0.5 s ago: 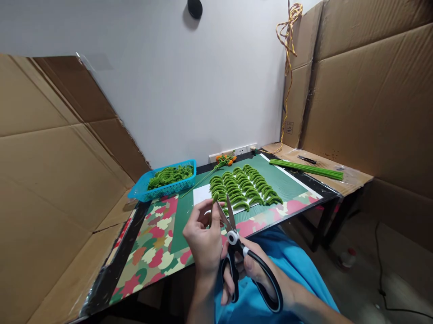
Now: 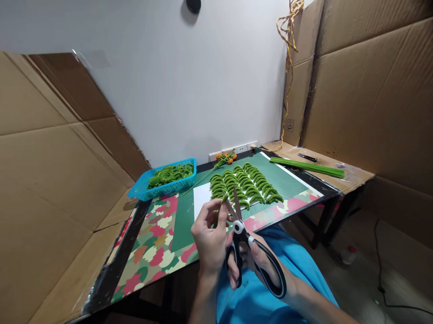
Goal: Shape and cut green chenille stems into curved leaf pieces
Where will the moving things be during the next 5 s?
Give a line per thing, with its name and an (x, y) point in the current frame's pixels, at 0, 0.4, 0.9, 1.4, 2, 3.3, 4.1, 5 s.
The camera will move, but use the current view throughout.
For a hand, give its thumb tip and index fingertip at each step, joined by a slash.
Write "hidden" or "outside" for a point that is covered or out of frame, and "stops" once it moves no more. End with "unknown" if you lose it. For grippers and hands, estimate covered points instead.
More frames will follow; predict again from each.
black and white scissors: (238, 228) (245, 218) (247, 220) (247, 222) (248, 234) (237, 246) (247, 248) (251, 243)
green chenille stem piece: (223, 202) (233, 207) (236, 210) (235, 211) (238, 219) (227, 209) (236, 227) (234, 236)
left hand: (227, 204)/(223, 202) (236, 208)/(234, 207) (237, 211)/(237, 210) (233, 213)/(235, 209) (238, 220)/(245, 214) (226, 218)/(225, 210) (231, 231)/(233, 239) (231, 231)/(234, 247)
right hand: (249, 246)/(231, 251) (258, 232)/(237, 246) (263, 241)/(237, 235) (262, 248)/(237, 240) (247, 280)/(242, 251) (239, 276)/(233, 242) (247, 280)/(239, 237) (247, 274)/(242, 234)

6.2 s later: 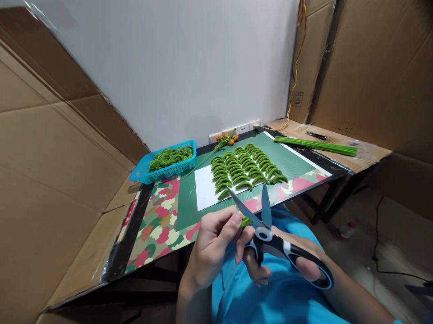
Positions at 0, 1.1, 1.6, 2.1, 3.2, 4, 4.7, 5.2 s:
black and white scissors: (264, 235) (261, 211) (268, 224) hidden (258, 219) (258, 223) stops
green chenille stem piece: (244, 222) (244, 215) (246, 210) (248, 213) (248, 213) (248, 215) stops
left hand: (241, 214)/(237, 239) (244, 205)/(244, 233) (244, 201)/(243, 228) (248, 205)/(246, 234) (247, 204)/(247, 233) (247, 206)/(246, 234) (248, 210)/(248, 239) (248, 208)/(248, 237)
right hand: (333, 290)/(248, 274) (286, 237)/(242, 241) (319, 238)/(247, 259) unknown

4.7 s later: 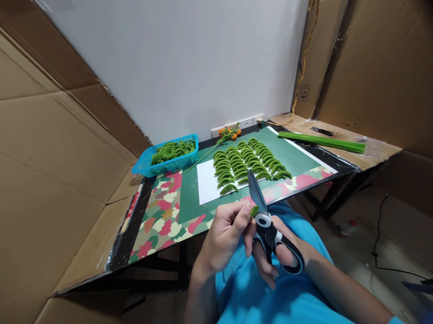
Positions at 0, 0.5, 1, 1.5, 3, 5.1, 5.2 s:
black and white scissors: (263, 221) (263, 219) (262, 212) (263, 207) (288, 182) hidden hidden
green chenille stem piece: (253, 212) (251, 212) (247, 204) (233, 199) (246, 204) (227, 193) (226, 199)
left hand: (250, 204)/(250, 234) (250, 202)/(249, 232) (245, 196)/(243, 222) (228, 187)/(229, 217) (245, 197)/(242, 219) (231, 195)/(233, 192) (225, 193)/(228, 194)
right hand: (285, 258)/(249, 249) (297, 253)/(255, 253) (291, 248)/(255, 246) (285, 238)/(248, 235) (324, 187)/(271, 201) unknown

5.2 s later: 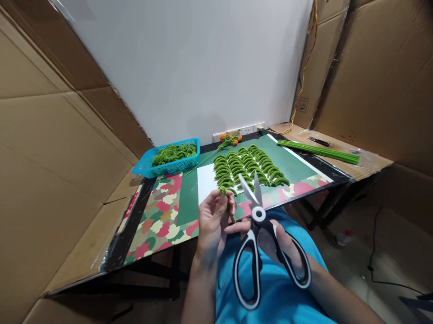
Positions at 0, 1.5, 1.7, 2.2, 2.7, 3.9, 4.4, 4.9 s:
black and white scissors: hidden (266, 197) (254, 189) (270, 197) (276, 199) (264, 209) (260, 210) (246, 213)
green chenille stem piece: (227, 202) (214, 206) (209, 208) (221, 209) hidden (243, 205) (236, 202) (225, 189)
left hand: (227, 196)/(229, 197) (219, 188)/(218, 193) (215, 189)/(212, 193) (226, 190)/(224, 191) unknown

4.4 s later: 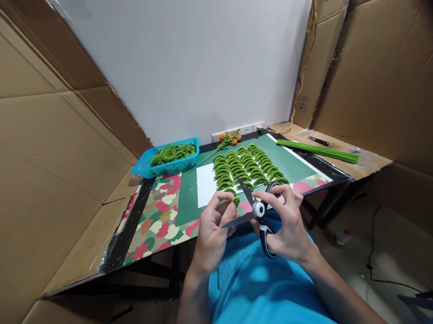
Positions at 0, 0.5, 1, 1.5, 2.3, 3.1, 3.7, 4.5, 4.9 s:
black and white scissors: (259, 210) (246, 213) (244, 218) (252, 214) (258, 208) (259, 206) (253, 207) (257, 205) (264, 212)
green chenille stem piece: (235, 202) (224, 190) (237, 200) (234, 205) (235, 207) (235, 212) (233, 212) (233, 199) (228, 196)
left hand: (236, 203)/(234, 204) (226, 190)/(220, 190) (238, 203)/(234, 201) (242, 205)/(240, 198) (245, 207)/(248, 203) (247, 209)/(249, 210) (241, 207)/(240, 208) (237, 198)/(236, 198) (226, 198)/(224, 197)
right hand: (256, 217)/(253, 196) (258, 221)/(248, 204) (248, 227)/(242, 208) (243, 248)/(239, 220) (277, 227)/(247, 236) (291, 215)/(251, 241) (275, 218)/(249, 226) (280, 211)/(244, 229) (268, 242)/(244, 218)

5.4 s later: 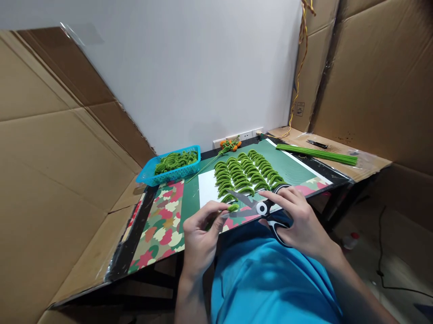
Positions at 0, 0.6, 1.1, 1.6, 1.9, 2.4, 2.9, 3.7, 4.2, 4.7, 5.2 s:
black and white scissors: (262, 208) (262, 209) (258, 234) (254, 225) (256, 221) (250, 218) (249, 218) (248, 225) (249, 224) (246, 227) (248, 227)
green chenille stem piece: (231, 208) (231, 205) (224, 197) (227, 212) (238, 209) (239, 210) (239, 212) stops
left hand: (229, 212)/(230, 209) (230, 209)/(229, 206) (229, 202)/(223, 198) (235, 209)/(235, 205) (235, 212)/(240, 210) (238, 213)/(243, 210) (235, 212)/(239, 211) (241, 212)/(249, 208) (235, 213)/(249, 207) (229, 213)/(243, 205) (230, 212)/(243, 204)
right hand: (269, 216)/(258, 193) (266, 216)/(260, 196) (289, 256)/(254, 264) (280, 237)/(245, 250) (279, 221)/(239, 239) (269, 226)/(238, 237) (263, 228)/(243, 240) (249, 269)/(246, 244) (248, 262)/(247, 243) (246, 262)/(248, 246) (247, 262)/(251, 246)

